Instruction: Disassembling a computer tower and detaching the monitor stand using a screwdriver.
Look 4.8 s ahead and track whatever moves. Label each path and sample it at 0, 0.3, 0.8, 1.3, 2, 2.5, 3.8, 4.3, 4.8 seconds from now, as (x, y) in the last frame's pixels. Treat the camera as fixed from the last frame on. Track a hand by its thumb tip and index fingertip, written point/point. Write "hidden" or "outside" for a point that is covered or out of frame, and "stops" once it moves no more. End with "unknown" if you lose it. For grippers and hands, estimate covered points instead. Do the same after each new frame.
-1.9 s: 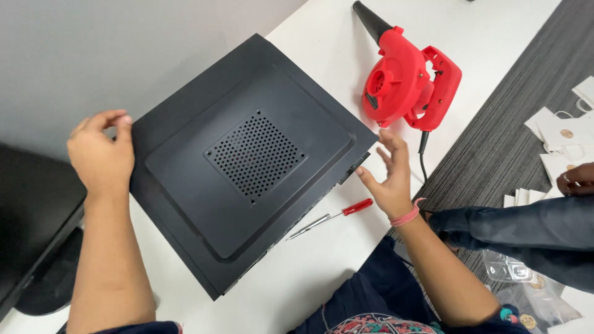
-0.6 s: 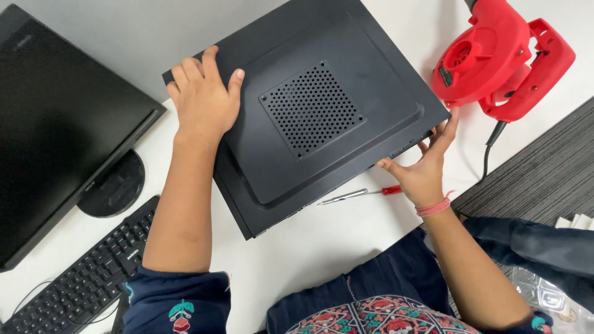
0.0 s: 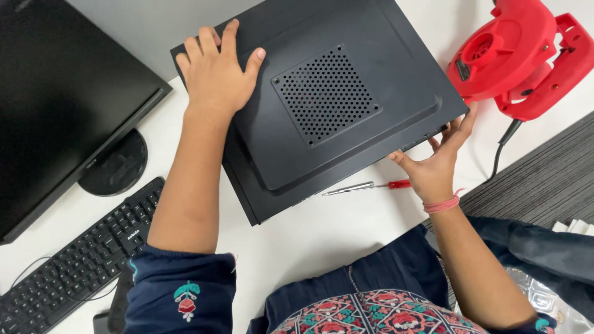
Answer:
left hand: (260, 56)/(230, 24) (254, 56)/(220, 36) (266, 53)/(226, 26) (261, 49)/(214, 22) (266, 38)/(230, 9) (270, 32)/(236, 1) (315, 37)/outside (315, 32)/outside (320, 30)/outside
right hand: (383, 157)/(473, 108) (386, 158)/(474, 110) (388, 157)/(480, 109) (394, 152)/(484, 98) (435, 134)/(465, 122) (434, 138)/(446, 137) (440, 125)/(450, 102) (425, 133)/(457, 119) (429, 134)/(441, 131)

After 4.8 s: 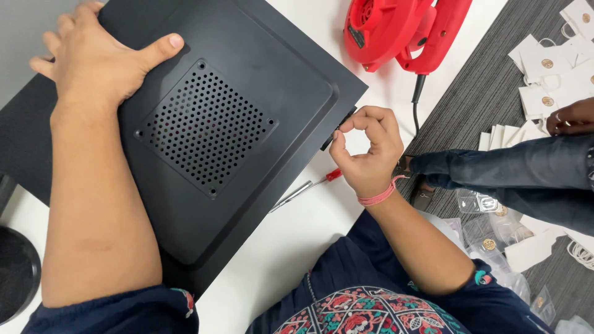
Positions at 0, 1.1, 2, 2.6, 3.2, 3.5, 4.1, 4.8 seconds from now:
silver precision screwdriver: (292, 196) (292, 196) (292, 196) (292, 196) (289, 200) (284, 207) (358, 185) (356, 159)
left hand: (180, 50)/outside (322, 162)/(347, 72) (313, 162)/(347, 76) (310, 160)/(342, 73) (312, 159)/(347, 71) stops
right hand: (339, 132)/(348, 128) (336, 128)/(345, 125) (338, 130)/(340, 131) (301, 199)/(296, 192) (296, 213)/(289, 207) (296, 205)/(288, 201) (355, 196)/(345, 189) (373, 179)/(357, 166)

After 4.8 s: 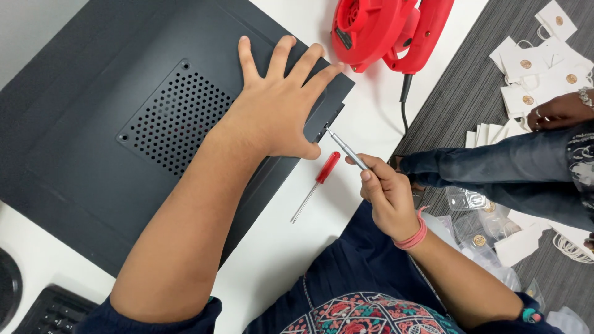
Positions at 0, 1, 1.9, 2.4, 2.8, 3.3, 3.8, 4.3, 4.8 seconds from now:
silver precision screwdriver: (349, 151) (351, 143) (352, 153) (347, 144) (356, 145) (342, 148) (344, 140) (343, 141) (367, 140)
right hand: (365, 170)/(350, 159) (359, 156)/(343, 155) (354, 155)/(332, 162) (351, 155)/(346, 137) (348, 152)/(350, 139) (340, 150)/(331, 153) (345, 147)/(342, 137) (343, 148)/(338, 140) (344, 145)/(346, 143)

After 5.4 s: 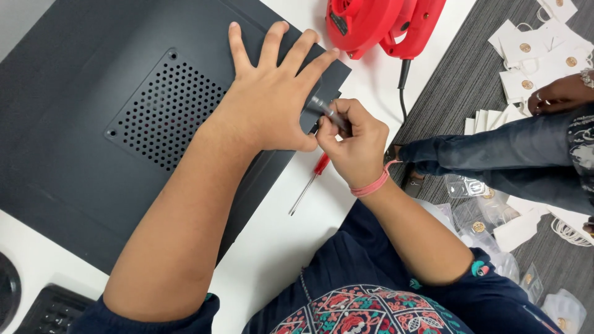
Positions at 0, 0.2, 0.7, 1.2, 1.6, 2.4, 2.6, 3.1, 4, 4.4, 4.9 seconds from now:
silver precision screwdriver: (332, 116) (319, 128) (319, 128) (341, 136) (344, 133) (341, 135) (341, 135) (343, 133) (343, 132) (336, 123) (340, 126)
left hand: (306, 142)/(333, 55) (302, 145)/(333, 56) (303, 137)/(325, 69) (297, 126)/(319, 66) (296, 123)/(322, 64) (294, 123)/(319, 65) (295, 124)/(321, 65) stops
right hand: (325, 119)/(330, 114) (320, 122)/(331, 110) (317, 127)/(325, 116) (347, 145)/(342, 128) (342, 138)/(339, 123) (339, 138)/(336, 124) (339, 138)/(336, 125) (342, 136)/(339, 123) (340, 135)/(337, 123) (343, 128)/(335, 125) (345, 125)/(335, 137)

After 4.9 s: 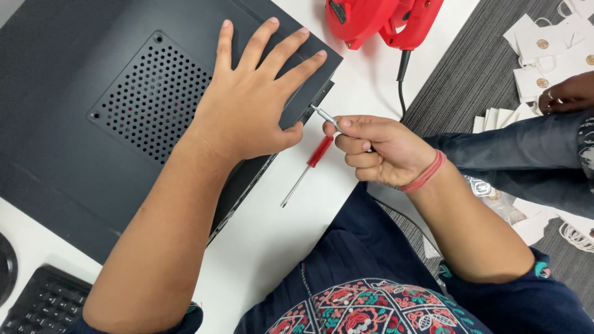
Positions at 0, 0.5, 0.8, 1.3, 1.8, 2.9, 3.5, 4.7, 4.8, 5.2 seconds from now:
silver precision screwdriver: (338, 124) (330, 125) (325, 118) (331, 139) (324, 118) (330, 116) (363, 101) (346, 116) (350, 114) (345, 122)
left hand: (291, 122)/(320, 59) (288, 124)/(317, 58) (289, 122)/(317, 55) (296, 112)/(312, 56) (291, 108)/(309, 60) (299, 112)/(308, 83) (132, 285)/(101, 265) (187, 254)/(148, 243) stops
right hand: (344, 123)/(333, 136) (329, 128)/(327, 116) (328, 127)/(317, 137) (328, 124)/(310, 126) (320, 120)/(324, 113) (323, 120)/(328, 116) (328, 95)/(336, 103) (322, 99)/(328, 102) (322, 100)/(331, 98) (317, 103)/(323, 102)

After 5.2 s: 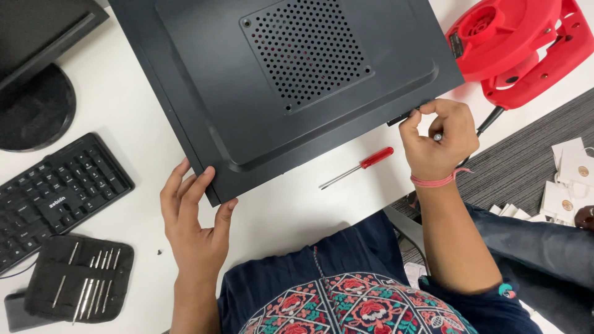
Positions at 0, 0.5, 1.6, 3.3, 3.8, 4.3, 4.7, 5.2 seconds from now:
left hand: (238, 199)/(211, 172) (235, 200)/(208, 175) (141, 285)/(99, 273) (98, 278)/(86, 283) (119, 293)/(72, 300) outside outside outside
right hand: (417, 108)/(427, 110) (414, 103)/(424, 103) (413, 119)/(412, 116) unknown

